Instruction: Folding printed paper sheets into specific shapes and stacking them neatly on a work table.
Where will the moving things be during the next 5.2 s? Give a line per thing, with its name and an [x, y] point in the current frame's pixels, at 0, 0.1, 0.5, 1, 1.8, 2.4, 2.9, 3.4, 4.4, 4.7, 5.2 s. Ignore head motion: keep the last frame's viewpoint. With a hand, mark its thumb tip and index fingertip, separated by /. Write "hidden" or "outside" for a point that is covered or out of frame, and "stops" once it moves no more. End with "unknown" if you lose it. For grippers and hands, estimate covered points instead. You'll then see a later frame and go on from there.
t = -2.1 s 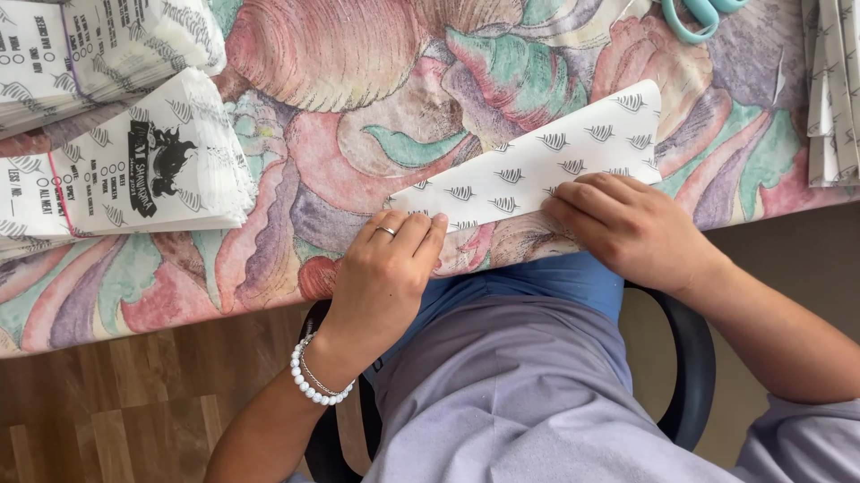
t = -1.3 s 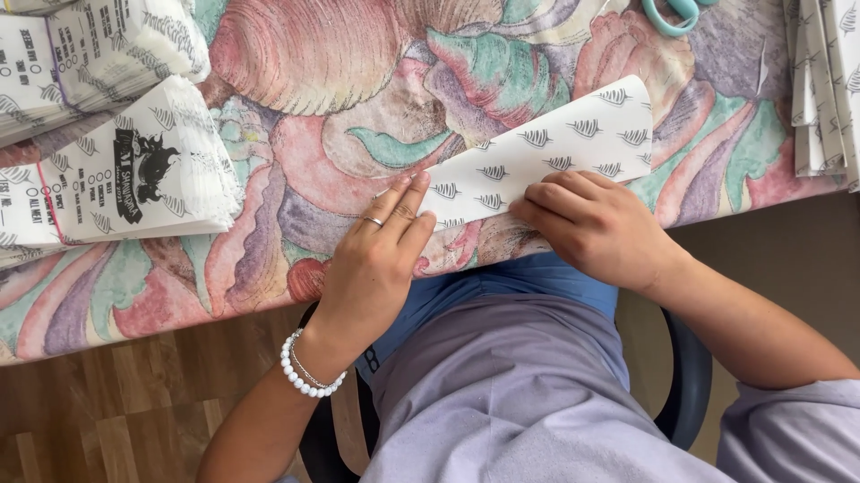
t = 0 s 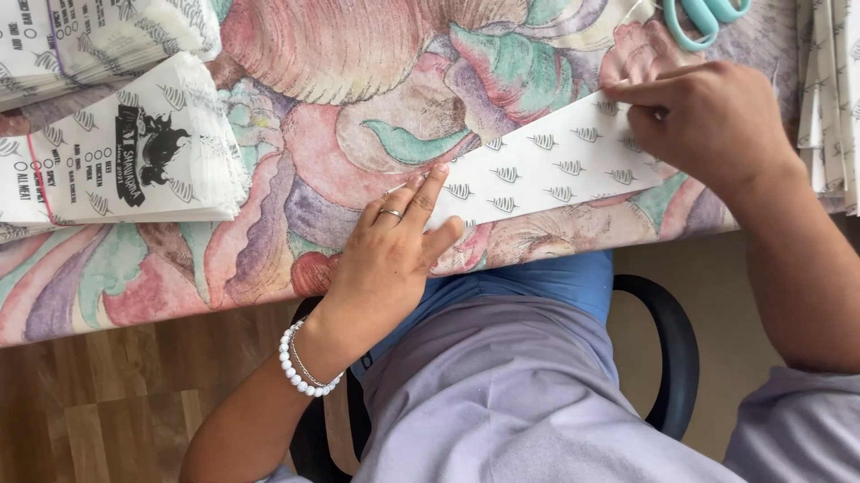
white fern-printed paper sheets: [544, 164] [544, 161] [538, 155] [539, 157] [544, 169] [562, 210] [623, 173] outside outside stops
left hand: [441, 231]/[457, 212] [417, 239]/[489, 213] [427, 233]/[488, 210] [421, 237]/[492, 217] [445, 211]/[464, 190] [516, 200]/[496, 197] [631, 97]/[600, 106] outside outside outside outside
right hand: [651, 92]/[610, 91] [658, 92]/[620, 91] [585, 207]/[573, 209] [584, 208]/[568, 208] [606, 105]/[620, 58] [673, 147]/[687, 149] [778, 128]/[783, 138] outside outside outside outside

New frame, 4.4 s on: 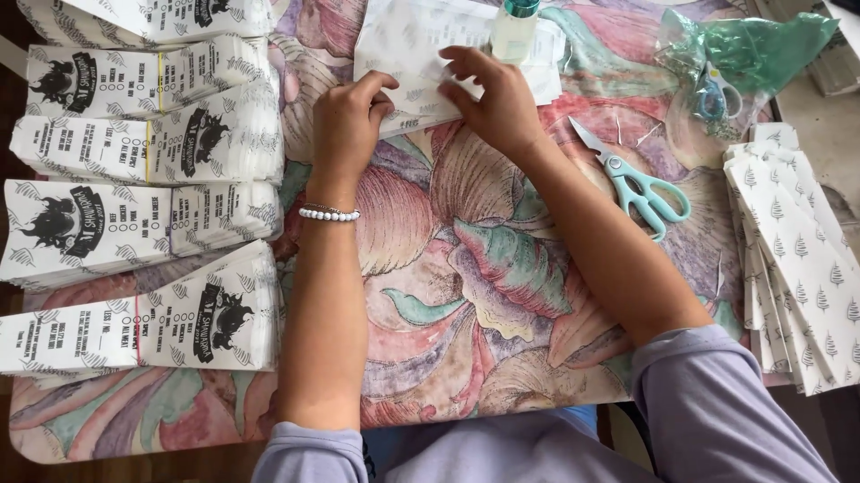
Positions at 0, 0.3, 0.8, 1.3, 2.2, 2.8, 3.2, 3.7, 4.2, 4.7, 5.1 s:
white fern-printed paper sheets: [443, 60] [446, 55] [448, 57] [437, 101] [441, 206] [511, 259] [517, 295] [536, 307] [533, 316] [533, 295] [539, 302]
left hand: [392, 106]/[396, 83] [387, 97]/[399, 67] [401, 101]/[401, 77] [346, 43]/[363, 90] [349, 223]/[344, 186] [409, 296]/[411, 297] [413, 333]/[417, 323] [420, 355]/[422, 333] [412, 355]/[413, 331] [416, 346]/[420, 326] [418, 346]/[424, 330]
right hand: [443, 83]/[440, 55] [442, 105]/[427, 59] [434, 107]/[430, 70] [438, 141]/[435, 82] [517, 192]/[516, 122] [585, 284]/[633, 233] [591, 322]/[654, 260] [599, 341]/[676, 289] [620, 328]/[700, 297] [610, 319]/[687, 293] [619, 332]/[696, 291]

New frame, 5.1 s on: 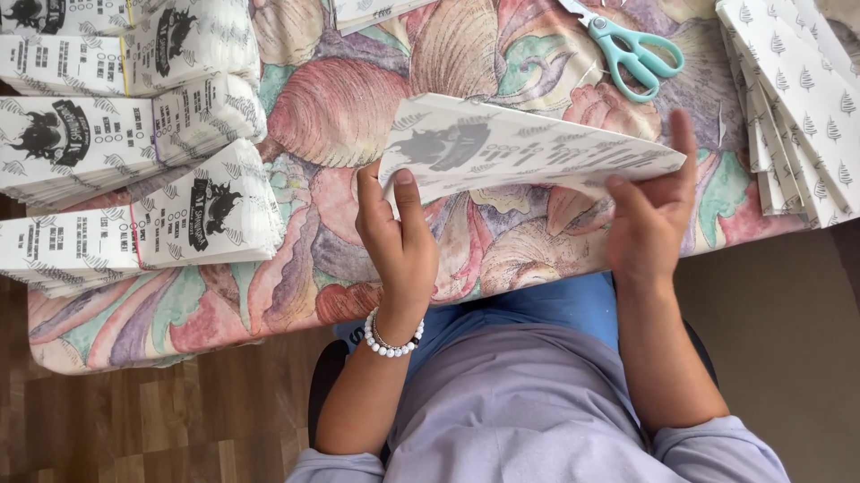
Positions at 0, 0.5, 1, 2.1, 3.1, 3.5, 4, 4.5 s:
white fern-printed paper sheets: [524, 150] [511, 146] [497, 265] [494, 225] [498, 216] [494, 228] [498, 214] [502, 219]
left hand: [397, 175]/[403, 166] [399, 181]/[399, 171] [370, 274]/[369, 248] [395, 162]/[398, 170] [397, 164]/[409, 164] [393, 163]/[392, 178] [355, 152]/[363, 157] [414, 191]/[432, 156]
right hand: [611, 176]/[686, 115] [550, 108]/[547, 100] [489, 174]/[489, 172] [470, 158]/[459, 159] [464, 163]/[447, 168] [471, 166]/[451, 167] [467, 165]/[455, 167] [543, 139]/[498, 149]

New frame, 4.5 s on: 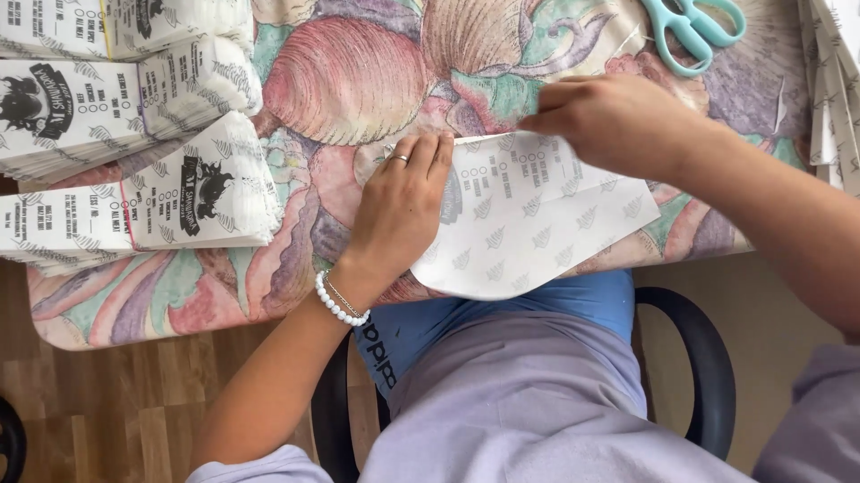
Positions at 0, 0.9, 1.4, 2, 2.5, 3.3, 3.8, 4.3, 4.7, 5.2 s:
white fern-printed paper sheets: [524, 208] [519, 214] [515, 221] [518, 220] [502, 220] [519, 217] [528, 208] [616, 146] [544, 67] [549, 154]
left hand: [426, 174]/[448, 134] [418, 181]/[465, 141] [444, 187]/[471, 135] [440, 182]/[481, 138] [442, 179]/[471, 141] [433, 186]/[461, 143] [546, 167]/[545, 114] [566, 106]/[556, 101] [424, 170]/[392, 73] [433, 146]/[444, 122]
right hand: [577, 117]/[523, 127] [582, 140]/[502, 135] [591, 135]/[518, 131] [626, 142]/[580, 135] [521, 154]/[504, 148] [603, 159]/[586, 148] [661, 131]/[638, 105] [669, 160]/[729, 43] [649, 81]/[646, 21] [532, 111]/[528, 102]

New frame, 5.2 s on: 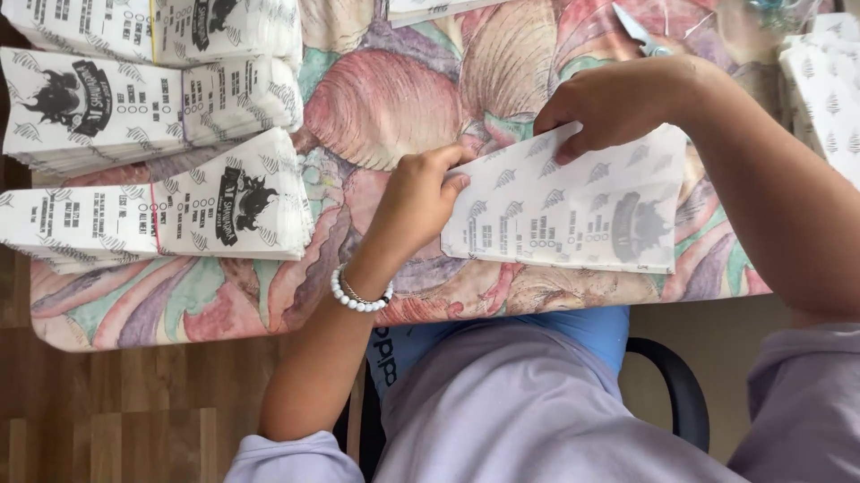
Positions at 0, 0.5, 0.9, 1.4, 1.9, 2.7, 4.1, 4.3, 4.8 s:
white fern-printed paper sheets: [571, 201] [562, 204] [563, 203] [568, 227] [570, 220] stops
left hand: [466, 182]/[477, 162] [452, 179]/[470, 162] [445, 211]/[463, 192] [467, 268]/[473, 258] [466, 271]/[473, 260] [464, 270]/[483, 262] [466, 263]/[485, 254] [465, 267]/[483, 254] [469, 268]/[475, 264]
right hand: [560, 162]/[554, 153] [555, 171]/[526, 139] [498, 292]/[486, 270] [505, 300]/[498, 290] [522, 266]/[521, 266] [582, 258]/[575, 249] [602, 255]/[588, 250] [603, 255]/[587, 249] [508, 246]/[489, 215]

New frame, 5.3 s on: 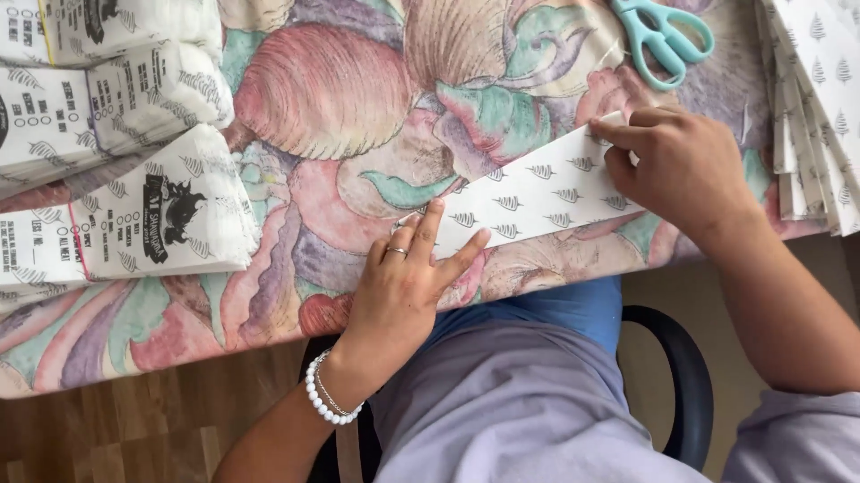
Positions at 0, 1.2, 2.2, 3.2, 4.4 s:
white fern-printed paper sheets: [531, 192] [544, 192] [573, 201] [852, 66] [852, 66]
left hand: [420, 265]/[486, 232] [437, 277]/[474, 240] [533, 188]/[520, 191] outside outside
right hand: [626, 138]/[589, 130] [617, 143]/[613, 137] [670, 208]/[694, 109] outside outside

